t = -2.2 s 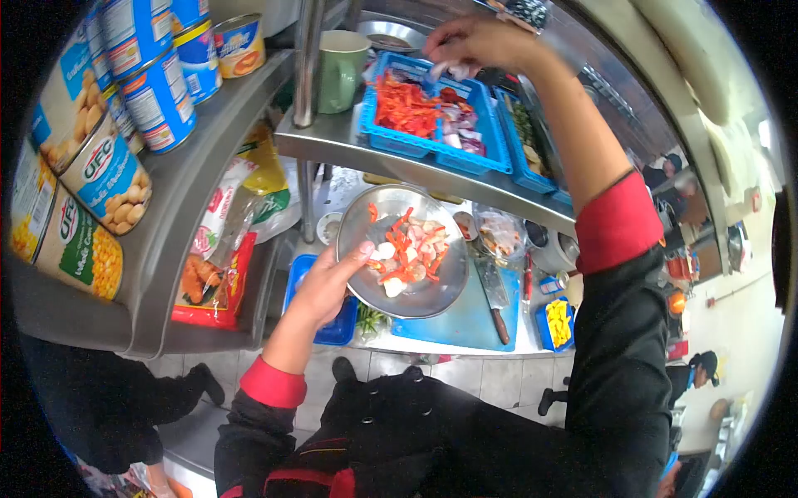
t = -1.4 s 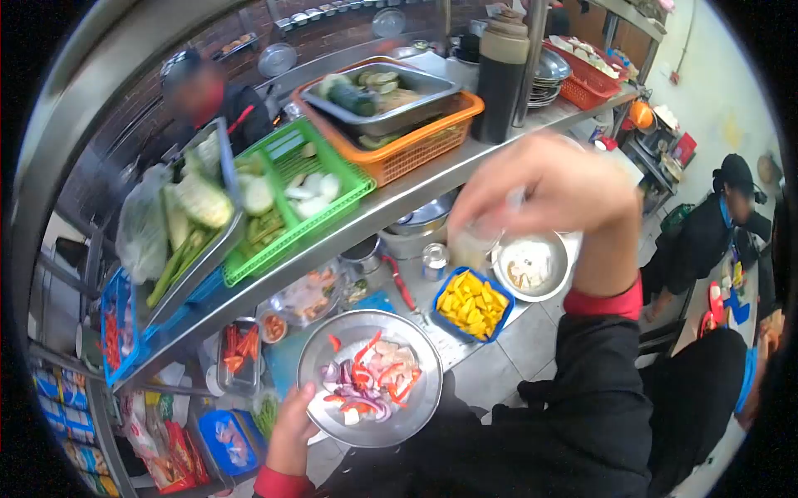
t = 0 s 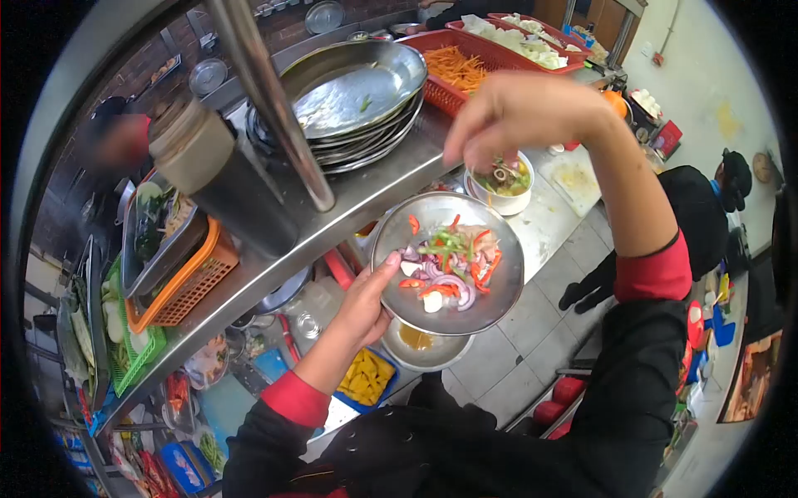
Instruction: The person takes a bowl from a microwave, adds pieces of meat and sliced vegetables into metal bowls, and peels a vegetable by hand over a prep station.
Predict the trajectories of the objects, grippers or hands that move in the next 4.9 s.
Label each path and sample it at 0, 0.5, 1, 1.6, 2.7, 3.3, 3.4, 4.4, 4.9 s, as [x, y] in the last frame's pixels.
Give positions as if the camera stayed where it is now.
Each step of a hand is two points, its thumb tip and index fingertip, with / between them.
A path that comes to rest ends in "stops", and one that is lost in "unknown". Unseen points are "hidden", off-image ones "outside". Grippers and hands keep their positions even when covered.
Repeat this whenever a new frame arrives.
shallow round metal bowl: [448, 263] [410, 307] [471, 278] [526, 249] hidden hidden hidden hidden hidden
handful of red onion slices: [439, 278] [399, 322] [462, 293] [518, 264] hidden hidden hidden hidden hidden
handful of sliced green beans: [449, 244] [407, 297] [470, 265] [526, 234] hidden hidden hidden hidden hidden
handful of carrot strips: hidden [439, 78] [479, 147] [523, 250] hidden hidden hidden hidden hidden
metal tray of green vegetables: [85, 321] [85, 321] [85, 321] [85, 321] [85, 321] [85, 321] [85, 321] [86, 376] outside
bitter gourd half: [83, 341] [83, 341] [83, 341] [83, 341] [83, 341] [83, 341] [83, 341] [77, 387] outside
left hand: [393, 254]/[414, 250] [354, 306]/[365, 298] unknown
right hand: [478, 138]/[465, 138] [439, 62]/[432, 58] unknown

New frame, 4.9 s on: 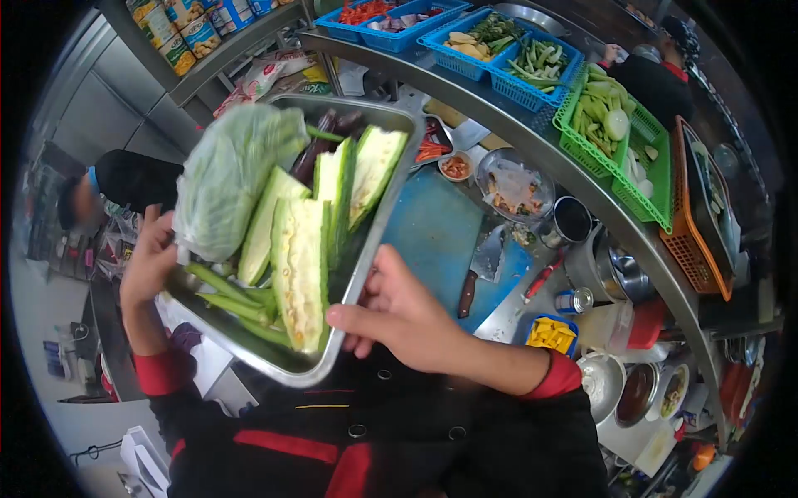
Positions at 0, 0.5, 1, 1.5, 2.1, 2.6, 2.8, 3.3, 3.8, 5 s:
metal tray of green vegetables: [297, 237] [319, 175] [314, 155] stops
bitter gourd half: [302, 271] [323, 197] [310, 175] [302, 167] [387, 177] [513, 214] [529, 220] [555, 226] [553, 218] [559, 212]
bitter gourd half: [333, 189] [344, 165] [332, 151] [325, 149] stops
left hand: [191, 238]/[200, 213] [258, 183]/[259, 175] [269, 141]/[264, 119] [288, 153]/[285, 136] [367, 170]/[374, 128] [507, 208]/[527, 168] [528, 211]/[532, 192] [536, 179]/[536, 168] [546, 193]/[552, 187] [532, 154]/[537, 147]
right hand: [336, 307]/[346, 262] [327, 205]/[338, 195] [316, 176]/[327, 175] [310, 162]/[323, 150] [399, 159]/[394, 153] [524, 190]/[519, 180] [539, 193]/[530, 184] [563, 195]/[550, 192] [558, 186]/[551, 184] [556, 191]/[563, 187]

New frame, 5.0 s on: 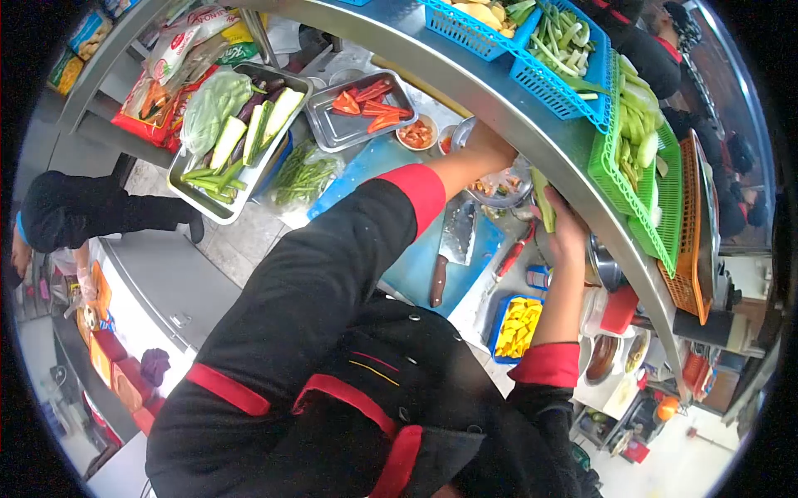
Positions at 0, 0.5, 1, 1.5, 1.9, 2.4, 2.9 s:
bitter gourd half: [544, 200] [548, 211] [408, 232] stops
bitter gourd half: [257, 132] [257, 132] [257, 132] [288, 108] [394, 145] [498, 190] [527, 206]
left hand: [524, 137]/[527, 127] [519, 135]/[522, 123] [344, 100]/[347, 83] [276, 122]/[271, 109] [375, 161]/[394, 90] [505, 166]/[508, 154] [514, 158]/[512, 148]
right hand: [550, 187]/[555, 178] [549, 201]/[556, 189] [399, 244]/[406, 221] [305, 130]/[317, 113] [400, 118]/[395, 106] [515, 159]/[502, 153] [531, 188]/[531, 180]

